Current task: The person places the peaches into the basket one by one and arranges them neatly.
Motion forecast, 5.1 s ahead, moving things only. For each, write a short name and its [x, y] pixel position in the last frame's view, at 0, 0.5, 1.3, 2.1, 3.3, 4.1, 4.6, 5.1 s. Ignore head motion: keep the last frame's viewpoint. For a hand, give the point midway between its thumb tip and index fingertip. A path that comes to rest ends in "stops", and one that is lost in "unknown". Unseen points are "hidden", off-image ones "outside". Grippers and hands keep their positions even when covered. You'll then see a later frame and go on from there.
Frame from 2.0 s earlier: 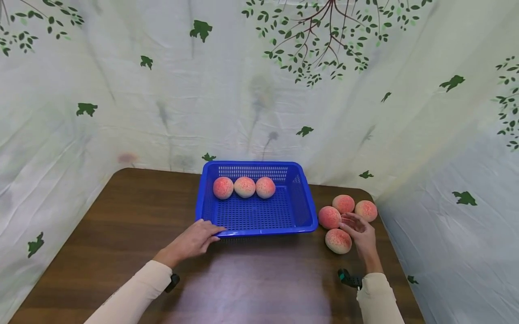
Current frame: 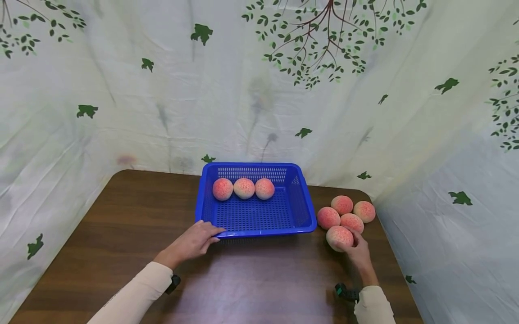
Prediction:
pink and cream peach: [340, 238] [344, 227] [327, 209] [295, 189] [236, 192] [223, 204] [220, 206] [220, 207]
right hand: [333, 232] [338, 220] [320, 203] [287, 183] [227, 189] [214, 201] [212, 204] [212, 205]

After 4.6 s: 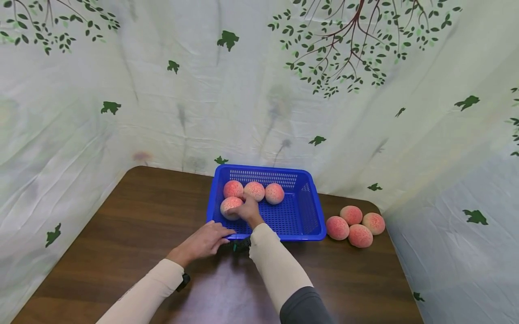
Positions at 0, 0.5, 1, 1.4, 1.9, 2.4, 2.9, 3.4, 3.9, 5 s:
right hand: [223, 205] [224, 206] [226, 202] [241, 194] [273, 189] [302, 187] [326, 191] [349, 206] [355, 217] [354, 229]

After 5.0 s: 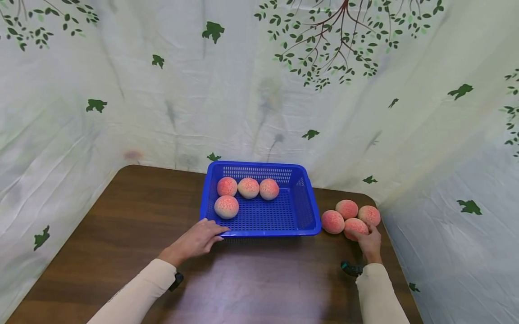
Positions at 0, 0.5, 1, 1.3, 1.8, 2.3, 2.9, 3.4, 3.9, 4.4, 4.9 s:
pink and cream peach: [356, 229] [362, 230] [362, 218] [355, 210] [336, 198] [311, 193] [283, 193] [266, 197] [254, 200] [250, 204] [249, 205]
right hand: [349, 223] [357, 223] [356, 210] [348, 203] [332, 192] [306, 186] [276, 188] [260, 191] [247, 194] [243, 200] [241, 201]

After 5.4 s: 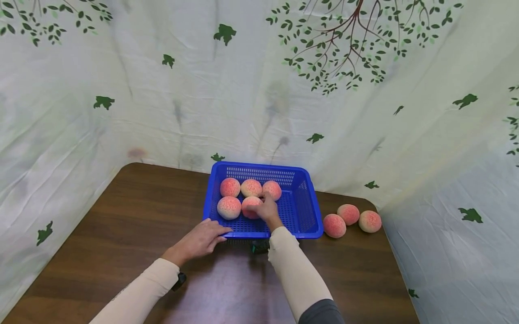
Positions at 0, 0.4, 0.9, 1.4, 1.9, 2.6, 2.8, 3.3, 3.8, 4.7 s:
pink and cream peach: [334, 226] [334, 226] [334, 226] [334, 226] [334, 226] [334, 226] [334, 225] [334, 226] [337, 215] [309, 192]
right hand: [245, 201] [254, 193] [278, 187] [308, 187] [328, 197] [328, 215] [326, 218] [325, 219] [329, 208] [298, 186]

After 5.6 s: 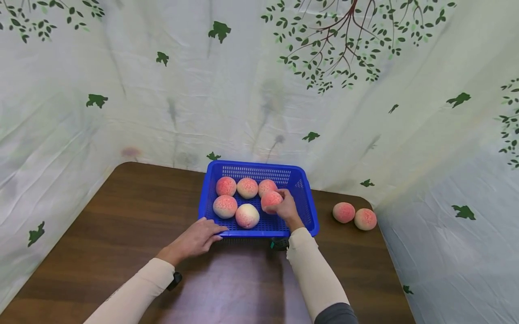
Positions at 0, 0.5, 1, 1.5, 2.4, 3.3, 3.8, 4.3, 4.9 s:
right hand: [263, 199] [259, 205] [260, 205] [268, 197] [317, 190] [333, 204] [330, 209] [330, 209] [329, 198]

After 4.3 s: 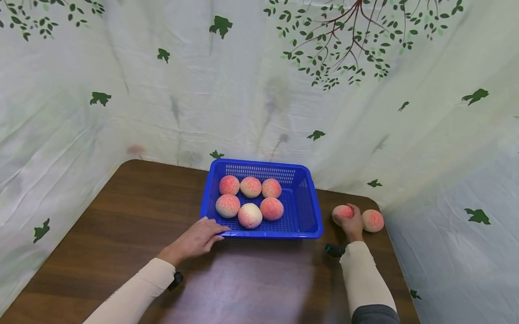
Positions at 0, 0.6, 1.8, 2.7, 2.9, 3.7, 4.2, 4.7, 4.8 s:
pink and cream peach: [343, 215] [342, 207] [305, 209] [281, 220] [282, 220] [288, 222] stops
right hand: [335, 210] [335, 199] [294, 202] [270, 217] [272, 217] [277, 220] [275, 217] [287, 206] [292, 203]

